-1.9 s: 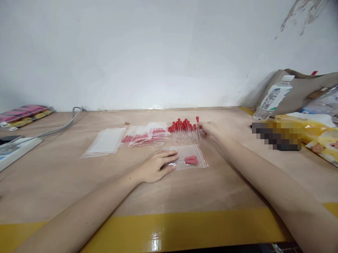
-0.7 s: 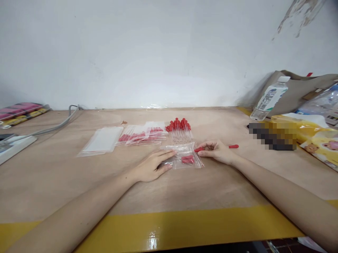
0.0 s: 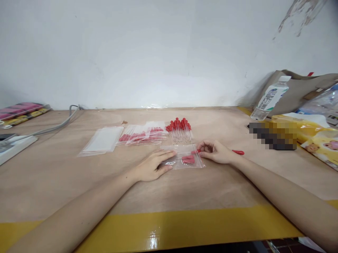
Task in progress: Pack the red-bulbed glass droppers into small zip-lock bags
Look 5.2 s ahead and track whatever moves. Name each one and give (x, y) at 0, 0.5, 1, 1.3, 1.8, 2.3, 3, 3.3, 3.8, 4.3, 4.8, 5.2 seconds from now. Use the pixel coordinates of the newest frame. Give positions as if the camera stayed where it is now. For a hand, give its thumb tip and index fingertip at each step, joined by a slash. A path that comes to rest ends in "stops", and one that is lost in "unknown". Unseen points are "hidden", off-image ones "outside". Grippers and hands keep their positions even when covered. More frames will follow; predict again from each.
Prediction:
red-bulbed glass dropper: (188, 154) (182, 157) stops
red-bulbed glass dropper: (234, 151) (234, 151) (225, 150) (217, 149) (208, 148) (197, 151) (185, 153) (181, 154) stops
red-bulbed glass dropper: hidden hidden hidden hidden hidden hidden hidden hidden hidden (185, 127) (208, 132) (206, 139)
right hand: (198, 154)/(198, 152) (198, 149)/(198, 148) (229, 154)/(231, 153) (221, 152)/(223, 152) (212, 150)/(212, 150) (201, 152)/(199, 152) (194, 151)/(195, 144) (195, 144)/(196, 142) (197, 133)/(199, 132) (184, 126)/(186, 128) (204, 129)/(211, 123) (201, 138)/(210, 130)

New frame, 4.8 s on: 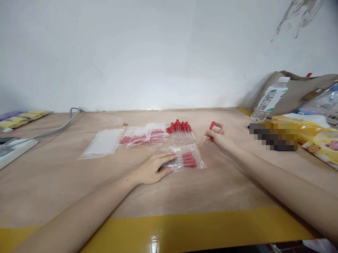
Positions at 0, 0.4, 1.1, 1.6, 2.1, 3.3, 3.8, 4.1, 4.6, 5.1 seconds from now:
small zip-lock bag: (184, 158) (183, 158) (184, 158) (183, 158) (183, 158) (192, 148) (137, 135) (133, 137) stops
small zip-lock bag: (104, 142) (104, 142) (104, 142) (104, 142) (104, 142) (104, 142) (105, 140) (119, 138) (152, 133) (180, 161)
red-bulbed glass dropper: (183, 159) (183, 159) (183, 159) (183, 159) (183, 159) (195, 148) hidden hidden hidden hidden
red-bulbed glass dropper: (182, 155) (182, 155) (182, 155) (182, 155) (182, 155) (194, 145) hidden hidden hidden hidden
red-bulbed glass dropper: (208, 133) (207, 140) (197, 147) (192, 151) (185, 152) (192, 142) hidden hidden hidden hidden
left hand: (172, 169)/(179, 156) (173, 169)/(179, 156) (172, 169)/(179, 154) (172, 169)/(179, 154) (172, 168)/(179, 154) (142, 138)/(144, 132) (118, 139)/(112, 143) unknown
right hand: (204, 131)/(212, 124) (202, 139)/(210, 131) (201, 145)/(204, 140) (194, 151)/(196, 149) (191, 149)/(194, 150) (204, 138)/(201, 140) (140, 130)/(144, 129) (134, 134)/(137, 134) (193, 130)/(194, 130) (184, 123)/(186, 124)

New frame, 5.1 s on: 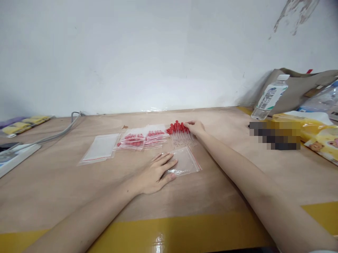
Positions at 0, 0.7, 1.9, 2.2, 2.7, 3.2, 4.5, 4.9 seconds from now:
red-bulbed glass dropper: (189, 130) (202, 139) (191, 162) (184, 165) (184, 166) stops
red-bulbed glass dropper: hidden hidden hidden hidden hidden hidden (203, 135) (206, 145)
left hand: (175, 177)/(178, 160) (175, 173)/(179, 160) (172, 173)/(177, 162) (174, 174)/(178, 162) (172, 173)/(173, 163) (169, 167)/(171, 166) (171, 169)/(176, 161) (172, 173)/(177, 160)
right hand: (184, 124)/(187, 124) (205, 124)/(207, 126) (202, 165)/(200, 161) (193, 163)/(193, 165) (193, 158)/(199, 158) (194, 138)/(198, 137) (200, 132)/(203, 131) (204, 142)/(212, 131)

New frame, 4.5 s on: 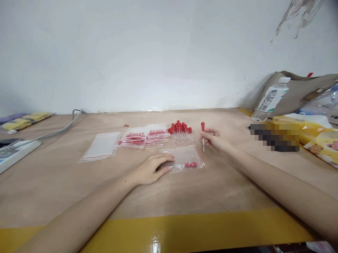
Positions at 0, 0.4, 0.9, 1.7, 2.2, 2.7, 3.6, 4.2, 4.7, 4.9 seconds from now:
red-bulbed glass dropper: (203, 135) (206, 145) (201, 151) (194, 157) (192, 157) (189, 158) (185, 161) stops
right hand: (200, 132)/(203, 131) (204, 142)/(213, 131) (205, 145)/(208, 142) (198, 159)/(197, 158) (196, 156)/(192, 156) (192, 157)/(197, 159) (196, 152)/(201, 156) (197, 138)/(199, 139) (194, 130)/(197, 129) (195, 131)/(197, 128)

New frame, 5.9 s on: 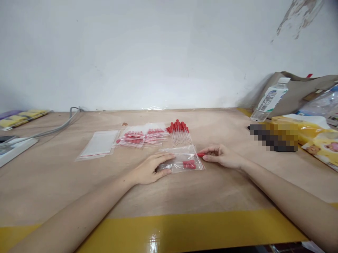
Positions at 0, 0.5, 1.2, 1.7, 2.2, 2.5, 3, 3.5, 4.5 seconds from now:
red-bulbed glass dropper: (195, 155) (187, 158) (182, 160) stops
red-bulbed glass dropper: hidden hidden (187, 131) (191, 129) (197, 129) (209, 140) (207, 144) (196, 150) (181, 155)
right hand: (203, 158)/(197, 155) (198, 158)/(197, 156) (186, 132)/(190, 130) (188, 129)/(191, 126) (195, 126)/(201, 120) (206, 135)/(213, 130) (207, 139)/(213, 139) (200, 152)/(200, 149) (194, 152)/(197, 149)

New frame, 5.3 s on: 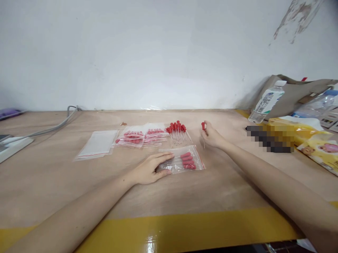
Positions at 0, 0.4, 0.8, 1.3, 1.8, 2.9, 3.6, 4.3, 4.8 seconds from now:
small zip-lock bag: (183, 160) (183, 159) (182, 160) (180, 159) (181, 159) (190, 154) (135, 138) (132, 137) (132, 137)
small zip-lock bag: (98, 143) (98, 143) (98, 143) (98, 143) (98, 143) (98, 143) (94, 143) (113, 121) (183, 169)
red-bulbed glass dropper: (183, 167) (183, 167) (183, 167) (183, 167) (183, 167) (195, 159) hidden hidden hidden
red-bulbed glass dropper: (182, 163) (182, 163) (182, 163) (182, 163) (182, 163) (193, 157) hidden hidden hidden
red-bulbed glass dropper: (182, 160) (182, 160) (182, 160) (182, 160) (182, 160) (192, 154) hidden hidden hidden
red-bulbed glass dropper: (181, 156) (181, 156) (181, 156) (181, 156) (181, 156) (190, 151) hidden hidden hidden
red-bulbed glass dropper: (204, 134) (206, 141) (194, 148) (185, 152) (183, 152) (188, 148) hidden hidden hidden
red-bulbed glass dropper: hidden hidden hidden hidden hidden hidden hidden (186, 134) (204, 141)
left hand: (171, 172)/(176, 156) (171, 172)/(176, 155) (170, 173)/(176, 155) (170, 171)/(176, 154) (170, 171)/(176, 154) (169, 162)/(171, 149) (115, 137)/(113, 135) (116, 128)/(116, 125) (172, 173)/(183, 166)
right hand: (201, 134)/(201, 124) (205, 138)/(212, 135) (200, 145)/(202, 144) (191, 151)/(190, 150) (192, 149)/(192, 149) (200, 145)/(196, 147) (142, 128)/(143, 131) (186, 135)/(188, 131) (202, 144)/(205, 131)

